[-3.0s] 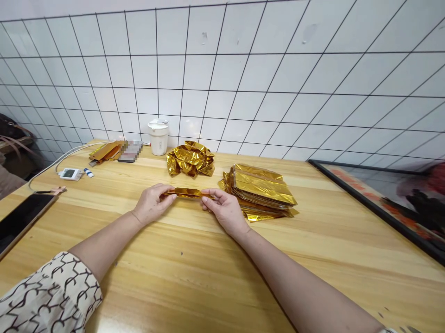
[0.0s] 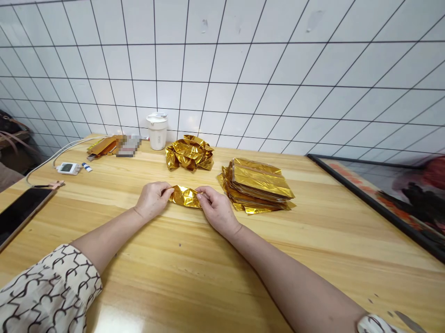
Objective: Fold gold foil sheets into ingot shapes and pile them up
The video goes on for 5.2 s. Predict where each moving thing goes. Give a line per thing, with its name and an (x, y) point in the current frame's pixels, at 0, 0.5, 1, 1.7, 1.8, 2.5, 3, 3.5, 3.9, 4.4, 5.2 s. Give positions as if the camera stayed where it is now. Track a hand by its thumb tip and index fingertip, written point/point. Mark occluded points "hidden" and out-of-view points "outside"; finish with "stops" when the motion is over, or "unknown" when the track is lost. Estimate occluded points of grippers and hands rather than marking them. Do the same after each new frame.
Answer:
gold foil ingot: (185, 196) (185, 196) (185, 195) (185, 195) (184, 195) (183, 188) (191, 174) (200, 131) (195, 134) stops
gold foil sheet with pale backing: (261, 177) (261, 177) (261, 177) (261, 177) (261, 177) (261, 177) (261, 177) (261, 177) (261, 177) (261, 174) (209, 169)
left hand: (171, 189)/(172, 196) (172, 188)/(174, 195) (171, 188)/(175, 192) (172, 188)/(174, 193) (171, 188)/(173, 191) (170, 184)/(171, 188) (176, 182)/(172, 179) (175, 183)/(174, 181) (175, 184)/(175, 183) (173, 185)/(173, 184) (180, 177)/(180, 190)
right hand: (198, 193)/(192, 194) (197, 192)/(193, 194) (198, 192)/(192, 195) (197, 193)/(192, 196) (197, 192)/(192, 194) (202, 193)/(193, 195) (207, 188)/(201, 181) (205, 147)/(202, 142) (224, 156)/(224, 145) (246, 185)/(240, 187) (201, 187)/(199, 190)

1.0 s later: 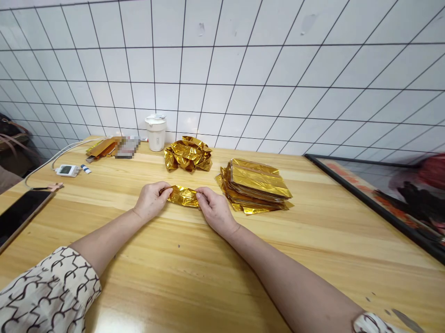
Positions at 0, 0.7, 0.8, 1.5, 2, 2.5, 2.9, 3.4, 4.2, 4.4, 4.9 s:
gold foil ingot: (184, 196) (184, 196) (183, 195) (181, 189) (190, 175) (198, 132) (193, 136) stops
gold foil sheet with pale backing: (259, 177) (259, 177) (259, 177) (259, 177) (259, 177) (259, 177) (259, 177) (258, 174) (206, 170) (175, 189) (175, 177)
left hand: (170, 189)/(173, 193) (171, 189)/(173, 194) (170, 189)/(172, 192) (169, 185)/(170, 189) (175, 183)/(171, 180) (174, 184)/(173, 182) (174, 185)/(174, 184) (172, 186)/(172, 185) (179, 178)/(179, 191) (181, 186)/(178, 188) (177, 179)/(178, 178)
right hand: (196, 193)/(191, 196) (196, 194)/(191, 197) (196, 193)/(191, 194) (200, 194)/(192, 195) (205, 188)/(199, 182) (204, 148)/(200, 143) (223, 156)/(222, 145) (244, 185)/(238, 188) (199, 188)/(197, 191) (167, 211)/(169, 210) (201, 178)/(202, 178)

